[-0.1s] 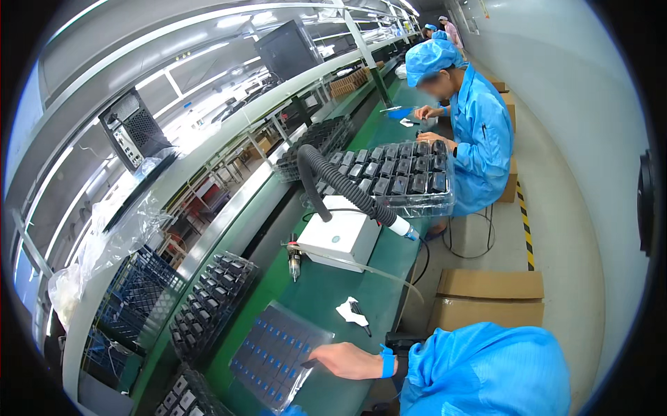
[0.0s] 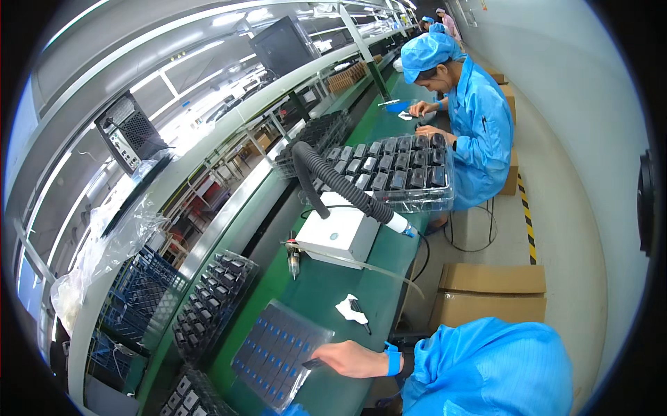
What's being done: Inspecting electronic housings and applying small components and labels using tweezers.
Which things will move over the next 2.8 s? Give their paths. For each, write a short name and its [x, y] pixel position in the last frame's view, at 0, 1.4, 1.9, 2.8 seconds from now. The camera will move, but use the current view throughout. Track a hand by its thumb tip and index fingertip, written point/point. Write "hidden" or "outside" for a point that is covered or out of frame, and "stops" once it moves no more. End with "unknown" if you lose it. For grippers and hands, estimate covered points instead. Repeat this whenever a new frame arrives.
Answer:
small dark label with blue tab: [312, 364] [331, 384] [329, 395] [328, 380]
dark electronic housing: hidden [321, 394] [325, 401] [334, 390]
left hand: [323, 400]/[327, 395] [316, 394]/[320, 394] [312, 397]/[320, 388] [321, 386]/[325, 389]
right hand: [325, 360]/[316, 356] [339, 382]/[320, 370] [341, 393]/[319, 381] [344, 379]/[332, 366]

